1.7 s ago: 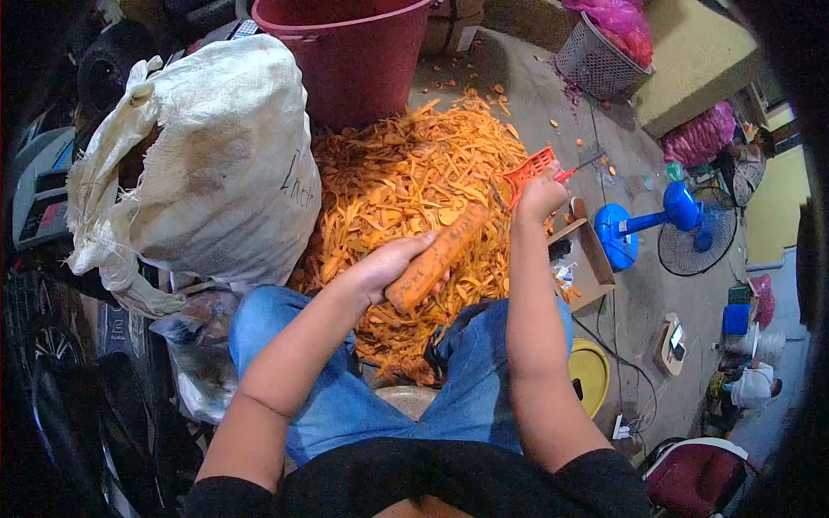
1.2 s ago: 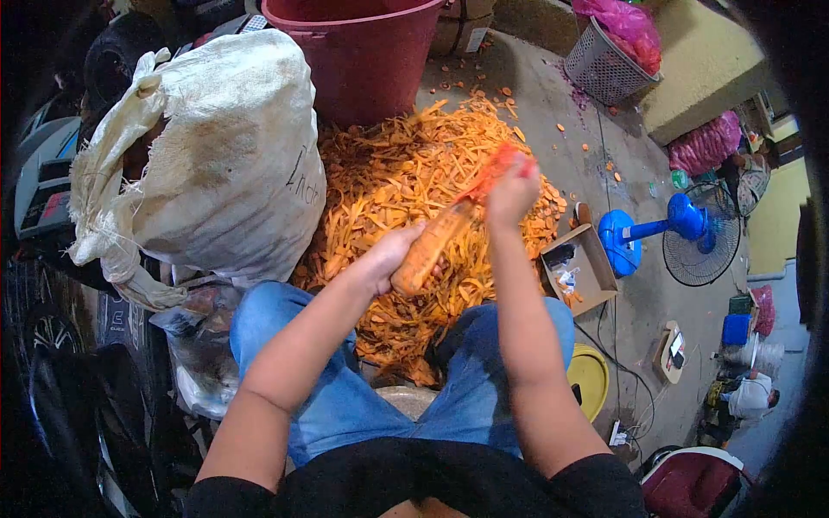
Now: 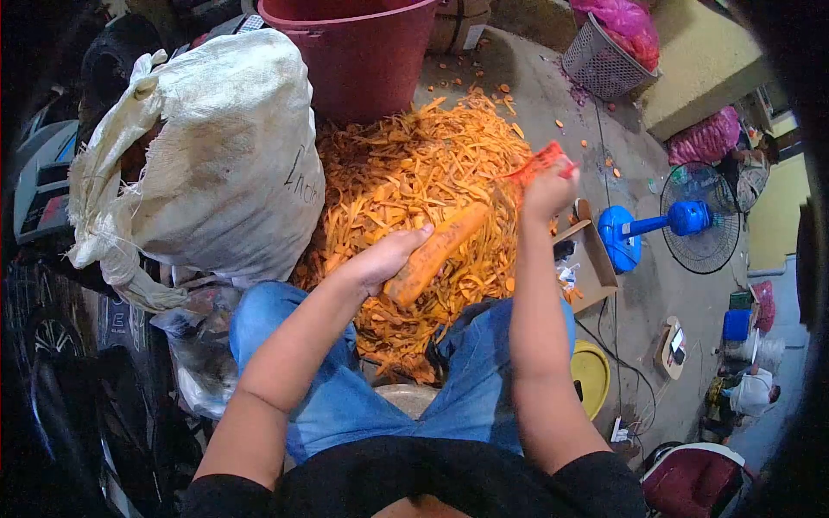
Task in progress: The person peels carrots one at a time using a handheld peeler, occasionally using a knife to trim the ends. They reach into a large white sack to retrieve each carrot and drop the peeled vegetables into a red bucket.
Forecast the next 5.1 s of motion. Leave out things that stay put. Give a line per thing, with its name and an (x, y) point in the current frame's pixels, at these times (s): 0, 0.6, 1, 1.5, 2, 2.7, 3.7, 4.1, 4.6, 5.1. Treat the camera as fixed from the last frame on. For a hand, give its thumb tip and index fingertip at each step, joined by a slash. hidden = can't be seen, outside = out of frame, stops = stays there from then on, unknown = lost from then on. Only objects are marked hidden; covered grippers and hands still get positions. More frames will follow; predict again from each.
large orange carrot: (437, 254) (440, 248) (417, 227) (439, 248) (440, 259) (435, 241) (407, 203) (416, 218) (396, 209) (413, 202)
orange plastic peeler: (534, 168) (522, 166) (454, 199) (541, 176) (524, 168) (518, 172) (480, 225) (471, 247) (426, 262) (458, 223)
small red-handled knife: (570, 170) (560, 165) (515, 167) (579, 177) (559, 164) (566, 163) (484, 186) (463, 198) (426, 195) (493, 161)
left hand: (429, 227)/(443, 249) (427, 222)/(441, 246) (410, 203)/(433, 216) (427, 221)/(445, 240) (433, 228)/(452, 248) (426, 216)/(445, 229) (416, 230)/(401, 204) (422, 244)/(419, 215) (420, 225)/(409, 193) (389, 220)/(399, 183)
right hand: (557, 155)/(553, 161) (551, 152)/(544, 160) (486, 166)/(476, 170) (559, 163)/(549, 166) (551, 155)/(539, 161) (545, 155)/(531, 158) (480, 189)/(488, 191) (460, 215)/(460, 214) (409, 213)/(398, 210) (467, 171)/(458, 173)

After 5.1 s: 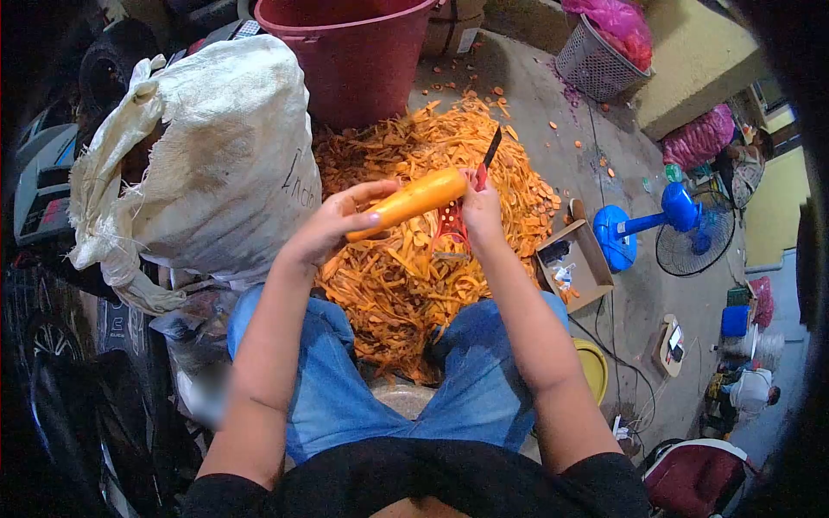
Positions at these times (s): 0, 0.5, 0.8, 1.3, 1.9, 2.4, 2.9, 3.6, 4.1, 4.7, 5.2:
large orange carrot: (407, 202) (392, 212) (392, 216) (436, 282) (385, 202) hidden hidden hidden hidden hidden hidden
thick orange carrot: hidden hidden hidden hidden hidden hidden hidden hidden (368, 187) (416, 212) (413, 216)
orange plastic peeler: (452, 223) (439, 234) (441, 237) (447, 237) (444, 253) (445, 250) (441, 253) (443, 251) (450, 239) (492, 183) (434, 192)
small red-handled knife: (486, 162) (439, 195) (435, 208) (440, 203) (423, 222) (426, 215) (423, 220) (427, 217) (441, 201) (538, 159) (487, 153)
left hand: (384, 219)/(393, 184) (403, 233)/(405, 199) (406, 237)/(408, 206) (422, 309)/(443, 283) (350, 210)/(371, 190) (153, 107)/(152, 100) (176, 191)/(176, 181) (154, 184)/(153, 173) (324, 184)/(374, 185) (400, 184)/(432, 203) (406, 195)/(432, 200)
right hand: (460, 172)/(451, 175) (443, 209)/(442, 199) (439, 213)/(440, 204) (436, 216)/(445, 212) (437, 239)/(442, 232) (439, 232)/(442, 228) (438, 232)/(442, 228) (439, 231)/(443, 226) (447, 216)/(449, 213) (515, 155)/(499, 155) (464, 150)/(453, 168)

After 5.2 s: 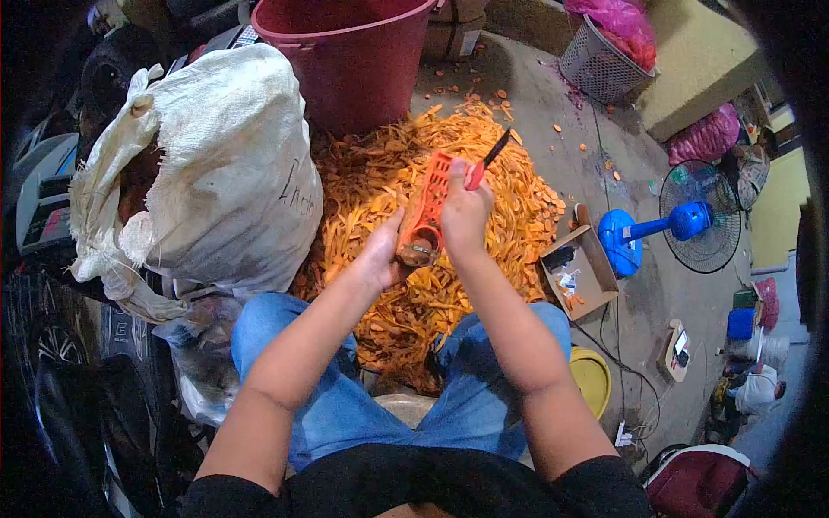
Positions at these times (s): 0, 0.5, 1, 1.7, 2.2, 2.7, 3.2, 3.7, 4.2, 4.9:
thick orange carrot: (411, 228) (426, 247) (426, 246) (411, 236) (438, 260) (434, 260) (439, 263) (419, 243) (416, 237) (421, 243)
orange plastic peeler: (430, 205) (495, 176) (485, 180) (421, 207) (510, 174) (502, 172) (506, 169) (427, 206) (427, 203) (433, 201)
small red-handled knife: (484, 163) (551, 156) (540, 154) (470, 167) (555, 162) (545, 155) (544, 161) (479, 164) stops
left hand: (402, 206)/(429, 211) (422, 227)/(447, 242) (419, 221)/(442, 233) (402, 204)/(429, 210) (436, 233)/(451, 248) (430, 231)/(448, 249) (433, 230)/(451, 249) (409, 208)/(435, 218) stops
right hand: (461, 161)/(450, 179) (520, 151)/(508, 158) (512, 153)/(500, 164) (455, 165)/(447, 180) (531, 157)/(522, 169) (521, 155)/(512, 163) (532, 151)/(524, 158) (457, 166)/(453, 180) stops

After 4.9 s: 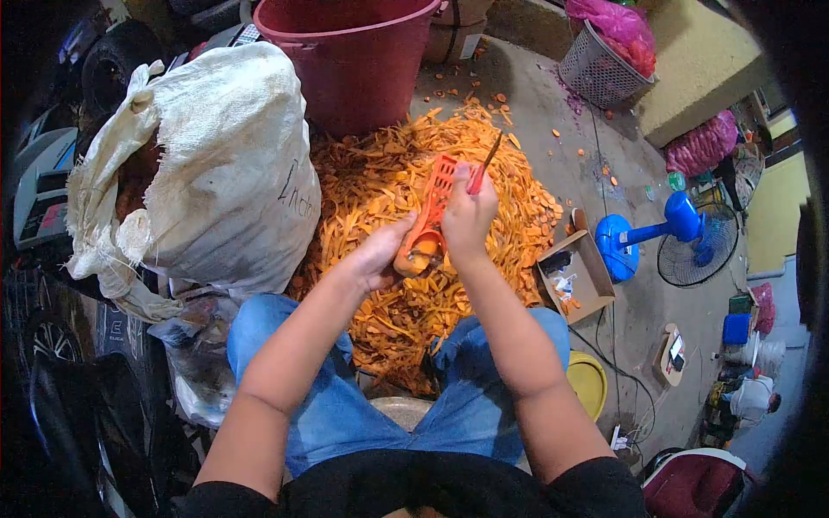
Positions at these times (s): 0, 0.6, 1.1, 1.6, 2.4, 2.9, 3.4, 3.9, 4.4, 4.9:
thick orange carrot: (421, 246) (407, 235) (421, 240) (423, 247) (413, 244) (405, 232) (404, 246) (414, 247) stops
orange plastic peeler: (434, 205) (432, 203) (478, 183) (499, 178) (708, 125) (562, 134) (410, 215) (423, 211) (429, 207) (485, 179)
small red-handled knife: (484, 166) (489, 165) (533, 161) (551, 161) (739, 123) (613, 109) (455, 171) (474, 171) (486, 167) (536, 159)
left hand: (409, 207)/(435, 223) (407, 207)/(430, 218) (413, 217)/(437, 231) (415, 220)/(438, 238) (409, 218)/(428, 231) (397, 206)/(420, 216) (392, 209)/(416, 213) (402, 211)/(428, 219) (405, 214)/(427, 225) (410, 217)/(432, 228)
right hand: (462, 167)/(456, 180) (462, 164)/(455, 169) (505, 158)/(491, 170) (524, 160)/(513, 166) (728, 116)/(744, 121) (585, 94)/(566, 101) (435, 172)/(429, 187) (451, 172)/(446, 190) (469, 167)/(457, 179) (513, 155)/(502, 167)

